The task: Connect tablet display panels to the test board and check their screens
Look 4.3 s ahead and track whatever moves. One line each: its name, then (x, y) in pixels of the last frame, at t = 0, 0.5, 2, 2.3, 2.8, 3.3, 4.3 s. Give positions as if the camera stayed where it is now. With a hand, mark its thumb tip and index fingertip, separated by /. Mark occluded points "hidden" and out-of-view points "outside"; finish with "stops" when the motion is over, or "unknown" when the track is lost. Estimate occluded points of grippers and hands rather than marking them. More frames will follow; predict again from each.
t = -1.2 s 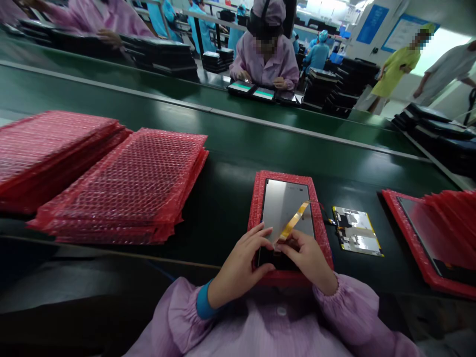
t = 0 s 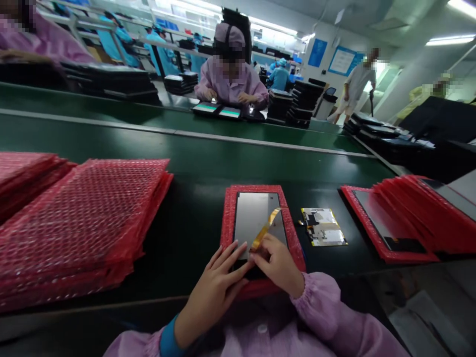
tablet display panel: (259, 233) (258, 235) (244, 232) (248, 233) (249, 235) (248, 235) (255, 237)
orange flex ribbon cable: (265, 229) (261, 227) (298, 221) hidden hidden hidden hidden
left hand: (241, 277)/(257, 258) (241, 274)/(234, 237) (235, 267)/(242, 267) (237, 271)/(245, 275) (240, 276)/(248, 273) (239, 274)/(247, 272) (232, 285)/(241, 264)
right hand: (253, 255)/(250, 255) (254, 275)/(265, 240) (321, 215)/(311, 211) (329, 213)/(321, 206) (270, 280)/(256, 268) (305, 247)/(305, 225) (308, 261)/(301, 238)

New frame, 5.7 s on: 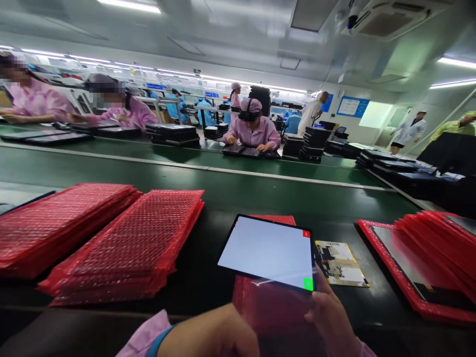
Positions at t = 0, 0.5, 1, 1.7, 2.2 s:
tablet display panel: (269, 252) (271, 265) (283, 276) (267, 271) (267, 267)
clear protective film: (274, 310) (276, 328) (280, 347) (273, 347) (273, 348)
left hand: outside (231, 284)/(228, 292) (240, 307)/(237, 307) (235, 319)/(220, 330) (233, 307)/(219, 320)
right hand: (314, 295)/(313, 266) (328, 309)/(321, 273) unknown

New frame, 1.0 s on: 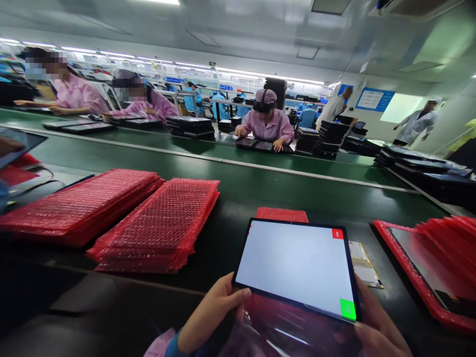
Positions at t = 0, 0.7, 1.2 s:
tablet display panel: (295, 266) (280, 259) (280, 256)
left hand: (254, 289)/(250, 290) (250, 299)/(236, 307) (248, 288)/(234, 298)

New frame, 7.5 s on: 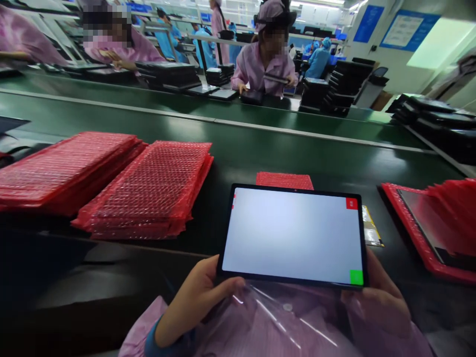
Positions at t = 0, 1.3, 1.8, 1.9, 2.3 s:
tablet display panel: (294, 236) (277, 228) (275, 233) (275, 233) (277, 239)
clear protective film: (286, 319) (280, 302) stops
left hand: (245, 279)/(234, 290) (241, 258)/(230, 265) (239, 263)/(227, 270) (239, 263)/(225, 274) unknown
right hand: (359, 289)/(353, 244) (343, 292)/(336, 241) (343, 302)/(340, 247) (344, 302)/(337, 247) (350, 304)/(341, 253)

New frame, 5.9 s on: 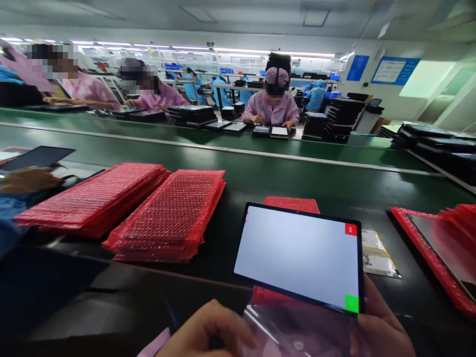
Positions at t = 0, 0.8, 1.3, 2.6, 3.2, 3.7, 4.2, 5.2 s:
tablet display panel: (300, 256) (289, 249) (287, 250) (285, 253) (284, 253) (283, 253) (284, 248) (283, 249)
clear protective film: (296, 329) (294, 314) (292, 306) (281, 257) (280, 257) (283, 254) hidden hidden
right hand: (360, 320)/(353, 273) (343, 309)/(341, 263) (337, 310)/(335, 262) (338, 312)/(339, 265) (337, 313)/(336, 266) (339, 313)/(336, 268) (278, 279)/(261, 261) (288, 271)/(271, 254)

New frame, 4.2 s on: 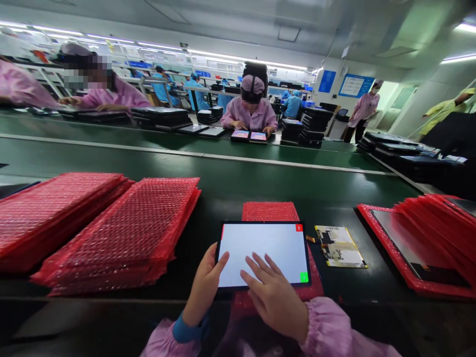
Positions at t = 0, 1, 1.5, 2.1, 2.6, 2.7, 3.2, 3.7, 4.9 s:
tablet display panel: (263, 255) (263, 255) (264, 255) (261, 255) (268, 255) (275, 258) (280, 249) stops
orange flex ribbon cable: (310, 239) (310, 239) (310, 239) (310, 239) (296, 235) (294, 235) (279, 231) (286, 232) (288, 225)
left hand: (232, 250)/(229, 242) (229, 253)/(228, 243) (228, 252)/(227, 243) (228, 250)/(227, 242) (229, 250)/(228, 240) (228, 246)/(228, 238) (250, 273)/(254, 252) (276, 249)/(279, 227) (267, 227)/(269, 217)
right hand: (258, 289)/(239, 272) (268, 278)/(250, 263) (263, 293)/(251, 294) (338, 239)/(328, 229) (318, 258)/(311, 247) (311, 268)/(303, 258) (301, 273)/(278, 262) (275, 294)/(277, 280) (322, 268)/(312, 263)

